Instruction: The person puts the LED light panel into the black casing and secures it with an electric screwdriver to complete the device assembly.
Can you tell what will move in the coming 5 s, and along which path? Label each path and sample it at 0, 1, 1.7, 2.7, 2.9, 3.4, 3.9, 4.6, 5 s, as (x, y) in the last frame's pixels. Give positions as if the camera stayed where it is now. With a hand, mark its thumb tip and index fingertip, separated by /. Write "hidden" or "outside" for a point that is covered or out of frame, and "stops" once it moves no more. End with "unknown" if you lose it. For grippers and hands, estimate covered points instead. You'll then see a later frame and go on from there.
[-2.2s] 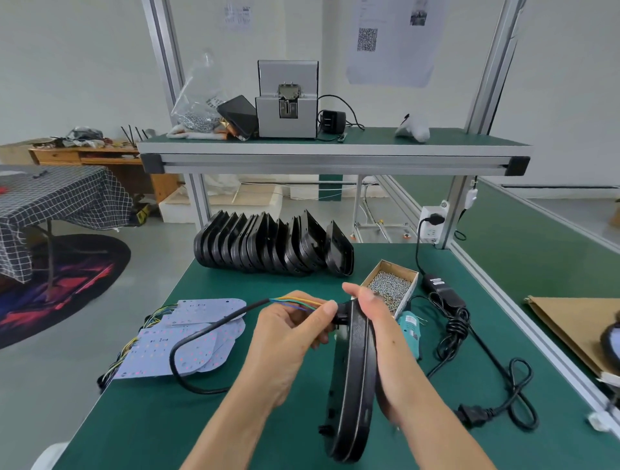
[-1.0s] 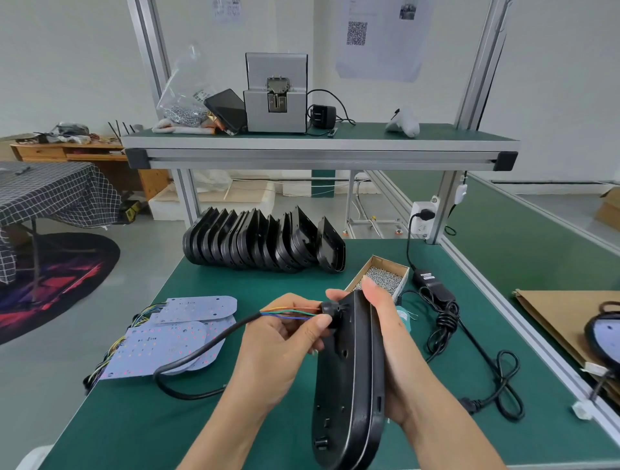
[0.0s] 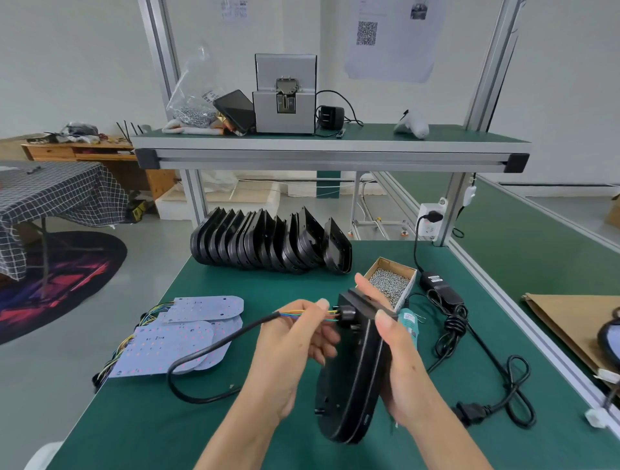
black casing with white LED panel and cable: (355, 368) (350, 340) (355, 339) (368, 356) (363, 358) (360, 360) (356, 373) (360, 347) (358, 346)
left hand: (326, 305)/(326, 326) (337, 320)/(339, 342) (335, 317)/(343, 336) (356, 314)/(353, 309) (353, 318)/(355, 309) (350, 302)/(354, 284) (352, 307)/(354, 290) (349, 313)/(362, 317) (333, 300)/(340, 326)
right hand: (367, 314)/(352, 278) (358, 328)/(352, 299) (365, 325)/(352, 304) (348, 361)/(381, 275) (345, 361)/(372, 277) (354, 323)/(377, 261) (352, 332)/(366, 275) (333, 354)/(382, 267) (329, 368)/(370, 279)

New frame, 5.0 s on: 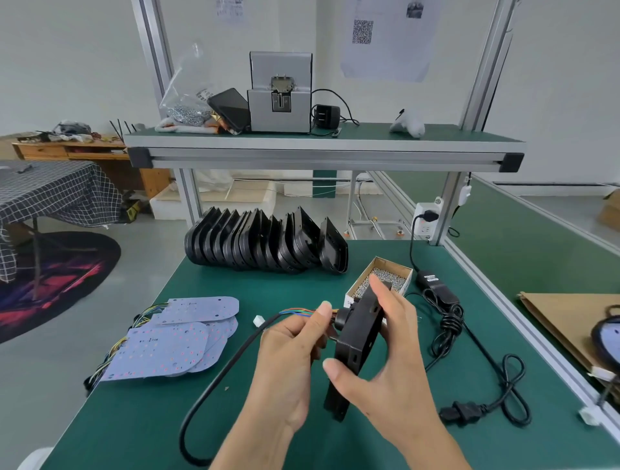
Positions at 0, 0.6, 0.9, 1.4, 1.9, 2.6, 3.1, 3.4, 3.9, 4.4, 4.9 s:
black casing with white LED panel and cable: (355, 347) (356, 347) (347, 358) (338, 353) (347, 354) (352, 332) (335, 332) (325, 345) (330, 344) (339, 348) (339, 348)
teal electric screwdriver: (414, 326) (414, 326) (414, 326) (414, 326) (414, 326) (414, 326) (414, 326) (410, 338) (419, 331) (443, 315) (445, 313)
left hand: (329, 301)/(336, 327) (309, 309)/(346, 315) (332, 343)/(342, 325) (317, 324)/(325, 330) (320, 309)/(313, 349) (329, 347)/(334, 346) (319, 347)/(323, 344) (307, 355)/(307, 365) (314, 325)/(297, 341) (379, 291)/(383, 292) (377, 301)/(380, 297)
right hand: (325, 370)/(366, 279) (322, 345)/(376, 274) (341, 298)/(377, 259) (362, 308)/(369, 334) (371, 304)/(385, 341) (377, 303)/(380, 320) (358, 337)/(364, 350) (401, 338)/(407, 338) (393, 353)/(409, 363) (408, 331)/(408, 313) (404, 334)/(404, 317)

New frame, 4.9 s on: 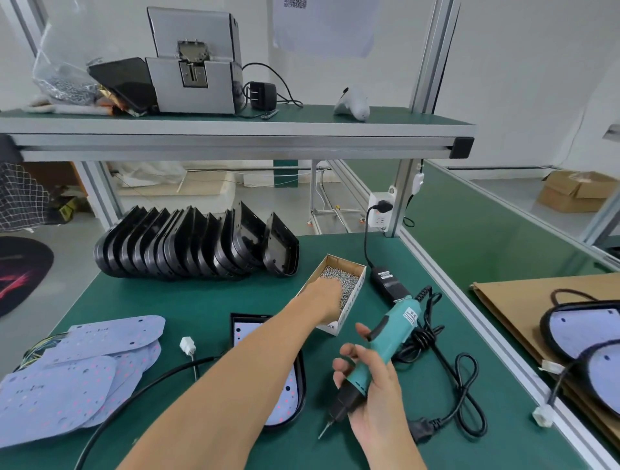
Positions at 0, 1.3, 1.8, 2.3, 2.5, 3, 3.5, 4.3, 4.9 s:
black casing with white LED panel and cable: (281, 378) (281, 378) (281, 378) (281, 378) (281, 378) (281, 378) (281, 378) (266, 370) (267, 369)
teal electric screwdriver: (382, 349) (385, 315) (371, 320) (371, 321) (368, 321) (361, 323) (375, 310) (341, 281) (335, 282)
small silver screw: hidden (280, 360) (270, 366) (272, 368) (272, 370) (268, 369) (287, 340) stops
left hand: (328, 306)/(330, 301) (274, 346)/(276, 359) (265, 344)/(270, 360) (263, 346)/(269, 363) (261, 344)/(269, 364) (255, 340)/(263, 359) (219, 338)/(236, 341) (248, 364)/(235, 362) (248, 365)/(238, 359)
right hand: (353, 348)/(353, 327) (389, 285)/(370, 281) (376, 293)/(362, 292) (373, 295)/(359, 293) (363, 295)/(349, 290) (354, 296)/(350, 267) (374, 282)/(367, 272) (331, 268)/(332, 271) (327, 268)/(327, 273)

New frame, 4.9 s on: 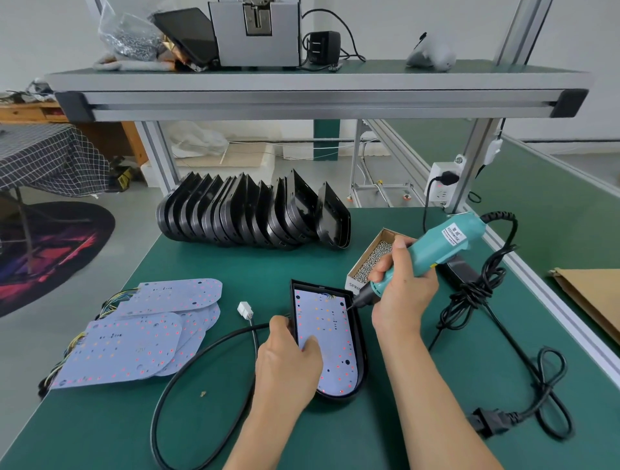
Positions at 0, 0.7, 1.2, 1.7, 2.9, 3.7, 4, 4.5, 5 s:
teal electric screwdriver: (424, 255) (416, 253) (414, 253) (412, 253) (415, 259) (414, 259) (408, 258) (402, 253) (400, 249)
left hand: (306, 335)/(296, 328) (307, 335)/(298, 330) (308, 336)/(299, 330) (308, 336)/(299, 329) (335, 299)/(313, 298) stops
right hand: (396, 241)/(396, 246) (386, 241)/(386, 250) (383, 244)/(382, 251) (380, 245)/(380, 251) (385, 249)/(384, 253) (382, 249)/(382, 252) (377, 250)/(376, 252) (416, 246)/(370, 244) (418, 245)/(380, 233)

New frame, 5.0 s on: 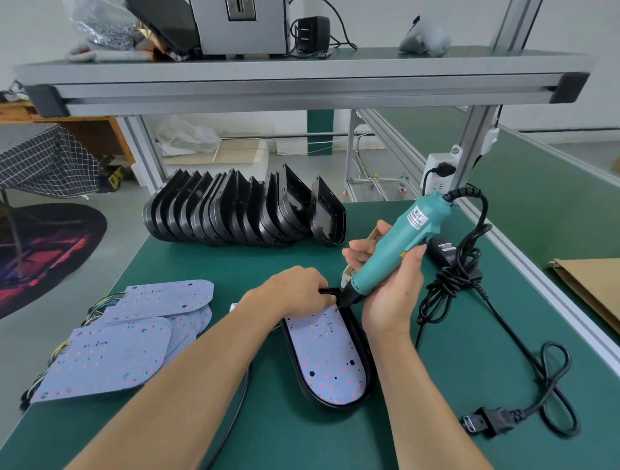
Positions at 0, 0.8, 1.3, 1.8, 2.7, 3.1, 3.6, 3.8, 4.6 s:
right hand: (416, 240)/(375, 228) (426, 238)/(376, 229) (368, 230)/(366, 241) (372, 233)/(370, 246) (376, 235)/(375, 244) (375, 238)/(372, 247) (373, 239)/(370, 245) stops

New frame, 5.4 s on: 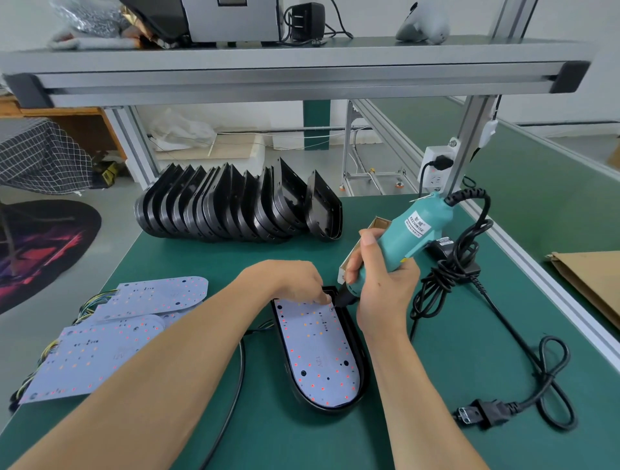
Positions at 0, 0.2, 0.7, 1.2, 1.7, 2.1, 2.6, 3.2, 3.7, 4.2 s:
right hand: (365, 234)/(363, 247) (364, 233)/(361, 246) (362, 231)/(361, 243) (360, 232)/(362, 239) (392, 227)/(356, 233) (422, 233)/(355, 232) (424, 233)/(354, 232) (359, 225)/(357, 241) (364, 224)/(356, 232) (365, 225)/(357, 234)

